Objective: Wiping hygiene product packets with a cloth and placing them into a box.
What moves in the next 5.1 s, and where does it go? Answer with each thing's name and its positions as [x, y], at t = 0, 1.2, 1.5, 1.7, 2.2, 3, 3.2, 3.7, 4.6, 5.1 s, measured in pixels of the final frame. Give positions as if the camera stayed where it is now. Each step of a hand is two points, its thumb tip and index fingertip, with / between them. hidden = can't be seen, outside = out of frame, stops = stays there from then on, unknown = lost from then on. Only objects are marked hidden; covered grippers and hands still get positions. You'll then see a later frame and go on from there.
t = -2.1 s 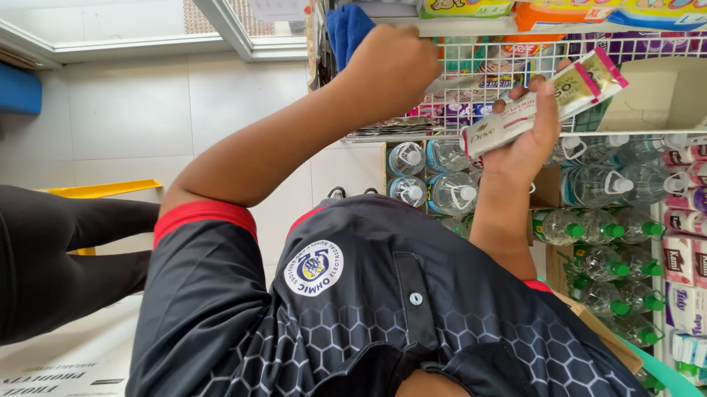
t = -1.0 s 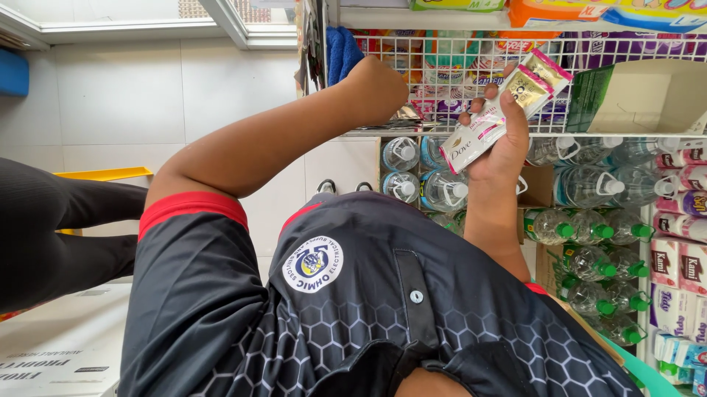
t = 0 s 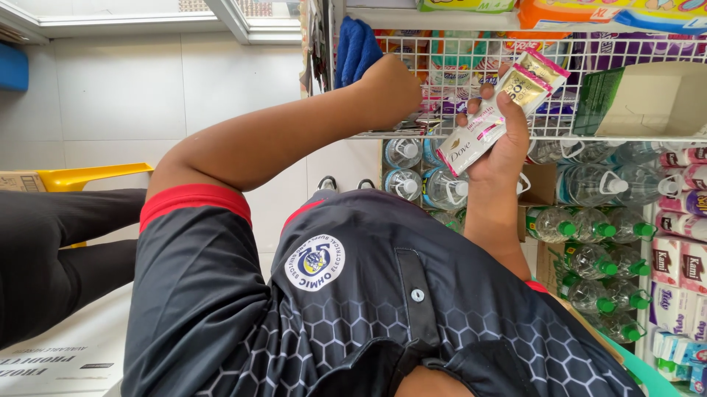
blue cleaning cloth: [355, 50] [426, 87] [373, 31] [375, 67] [386, 112] [373, 105] [447, 136] [439, 92] [324, 71] [335, 40]
white and pink Dove sachet strips: [503, 112] [446, 46] [408, 113] [419, 111] [415, 148] [427, 129] [447, 71] [435, 146] [421, 134] [431, 140]
left hand: [392, 107]/[393, 104] [448, 133]/[466, 70] [378, 22]/[376, 2] [383, 64]/[385, 21] [399, 148]/[405, 103] [379, 121]/[384, 65] [452, 177]/[473, 138] [454, 117]/[460, 61] [366, 120]/[413, 109] [384, 96]/[394, 88]
right hand: [506, 97]/[505, 69] [440, 102]/[435, 68] [428, 94]/[404, 70] [437, 89]/[422, 71] [443, 85]/[408, 84] [434, 114]/[419, 97] [448, 146]/[450, 107] [439, 113]/[434, 84] [430, 110]/[409, 96] [447, 104]/[409, 100]

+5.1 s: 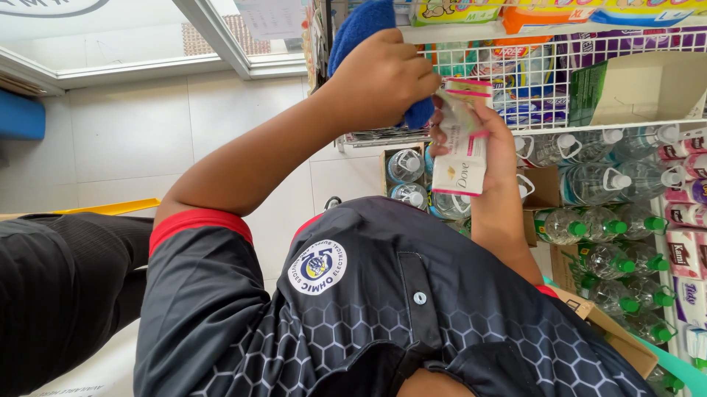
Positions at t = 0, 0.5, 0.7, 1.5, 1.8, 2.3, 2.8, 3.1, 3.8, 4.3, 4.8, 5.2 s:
blue cleaning cloth: [367, 39] [361, 59] [358, 55] [499, 129] [494, 67] [447, 45] [449, 120] [414, 75] [487, 42] outside [384, 13] [357, 30]
white and pink Dove sachet strips: [463, 138] [497, 136] [491, 129] [479, 54] [445, 141] [473, 97] [481, 69] [491, 79] [452, 139] [471, 102] [468, 105] [525, 91]
left hand: [415, 93]/[425, 84] [400, 97]/[396, 95] [394, 98]/[394, 93] [481, 168]/[540, 140] [496, 85]/[509, 32] [456, 73]/[459, 24] [442, 147]/[461, 127] [430, 88]/[408, 61] [521, 79]/[515, 45] [415, 34]/[443, 28] [430, 85]/[443, 82] [406, 70]/[406, 71]
right hand: [480, 100]/[440, 98] [537, 107]/[491, 86] [524, 105]/[491, 81] [493, 87]/[469, 81] [484, 88]/[460, 71] [487, 77]/[485, 56] [486, 74]/[456, 66] [511, 57]/[474, 41] [507, 76]/[478, 54] [493, 82]/[470, 69] [484, 82]/[461, 82] [538, 84]/[520, 63]

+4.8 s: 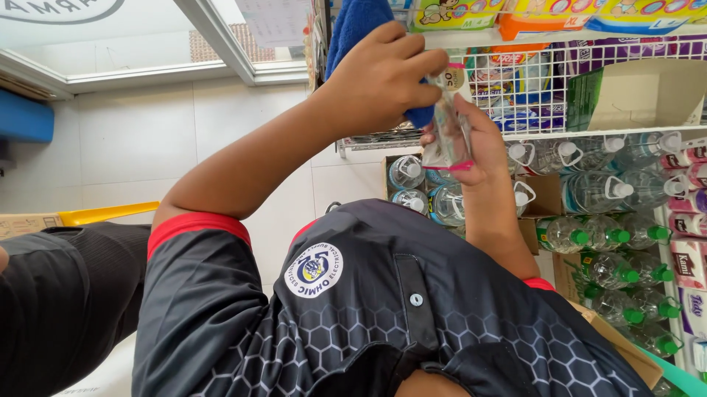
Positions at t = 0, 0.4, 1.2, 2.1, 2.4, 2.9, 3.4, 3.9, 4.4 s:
blue cleaning cloth: [362, 33] [339, 52] [340, 67] [473, 84] [477, 99] [379, 54] [462, 104] [384, 153] [385, 131]
white and pink Dove sachet strips: [449, 119] [502, 104] [461, 114] [444, 133] [438, 131] [426, 128] [454, 117] [483, 105] [455, 102]
left hand: [410, 100]/[422, 96] [389, 88]/[389, 88] [353, 123]/[389, 120] [455, 114]/[492, 70] [494, 157]/[521, 89] [381, 43]/[382, 28] [474, 147]/[485, 96] [394, 133]/[391, 136] [392, 133]/[401, 110]
right hand: [462, 96]/[441, 97] [513, 97]/[495, 78] [484, 98]/[455, 83] [477, 81]/[452, 65] [476, 88]/[437, 67] [432, 113]/[430, 98] [482, 105]/[458, 71] [525, 94]/[484, 57] [483, 94]/[454, 74]

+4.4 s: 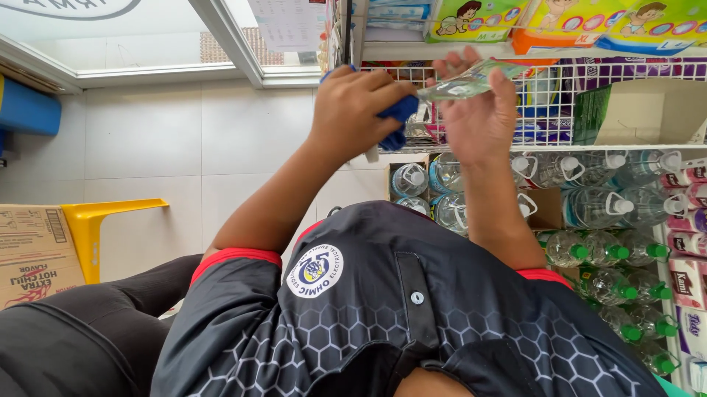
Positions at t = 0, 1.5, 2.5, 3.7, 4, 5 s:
blue cleaning cloth: [392, 112] [369, 105] [360, 108] [359, 112] [358, 113] [360, 124]
white and pink Dove sachet strips: [470, 83] [413, 103] [414, 108] [407, 127] [404, 129] [404, 139]
left hand: [399, 115]/[411, 91] [383, 91]/[374, 73] [376, 94]/[365, 80] [377, 100]/[367, 86] [377, 102]/[366, 89] [378, 114]/[367, 102]
right hand: [500, 75]/[470, 51] [429, 112]/[421, 80] [452, 127]/[425, 92] [417, 121]/[407, 123] [427, 127]/[414, 122] [404, 131]/[395, 134]

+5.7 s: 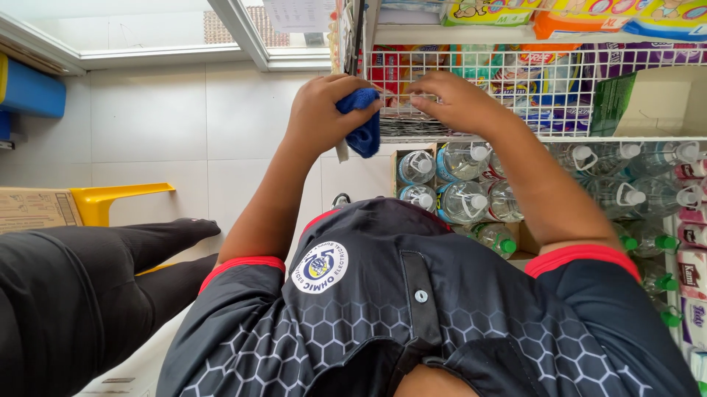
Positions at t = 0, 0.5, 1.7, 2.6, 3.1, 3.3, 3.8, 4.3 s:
blue cleaning cloth: [361, 121] [480, 101] [543, 174] [545, 203] [488, 246] [475, 240] [474, 244] [474, 246]
stack of white and pink Dove sachets: hidden hidden outside outside outside outside [462, 224] [458, 223]
left hand: [380, 107]/[368, 92] [458, 43]/[478, 60] [522, 157]/[552, 142] [568, 187]/[547, 185] [498, 228]/[482, 207] [481, 222]/[468, 212] [473, 223]/[462, 216] [473, 224]/[462, 215]
right hand: [412, 104]/[410, 92] [484, 116]/[495, 90] [614, 258]/[606, 255] [653, 230]/[651, 225] [506, 229]/[493, 211] [479, 228]/[476, 201] [479, 225]/[470, 215] [470, 234]/[466, 212]

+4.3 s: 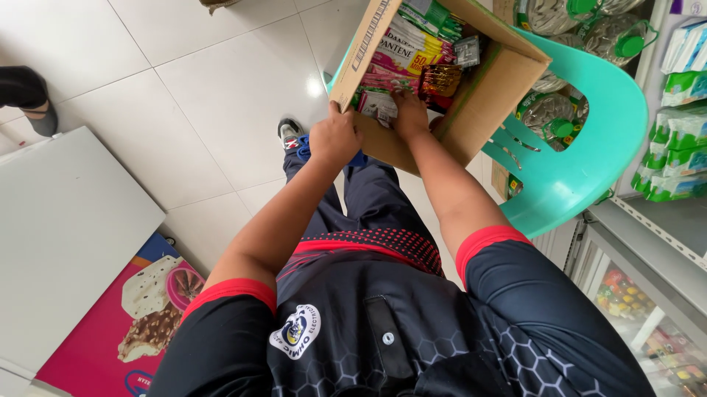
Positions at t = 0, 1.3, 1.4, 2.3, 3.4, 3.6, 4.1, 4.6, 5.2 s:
blue cleaning cloth: [351, 158] [382, 178] [384, 199] [309, 153] [182, 218] [406, 223] [338, 101] [324, 90] [253, 148]
stack of white and pink Dove sachets: [379, 107] [448, 148] [448, 157] [425, 158] [402, 128] outside [453, 77] [459, 85] [451, 162]
left hand: [357, 130]/[348, 116] [407, 139]/[410, 130] [413, 159]/[427, 144] [212, 125]/[217, 94] [244, 236]/[111, 165] [440, 283]/[473, 272] [339, 127]/outside [366, 119]/[345, 31] [335, 199]/[214, 90]
right hand: [390, 122]/[392, 92] [451, 156]/[446, 145] [449, 166]/[446, 153] [456, 126]/[391, 120] [421, 101]/[393, 77] [435, 131]/[453, 64] [451, 81]/[440, 22] [410, 95]/[428, 17] [397, 128]/[427, 71]

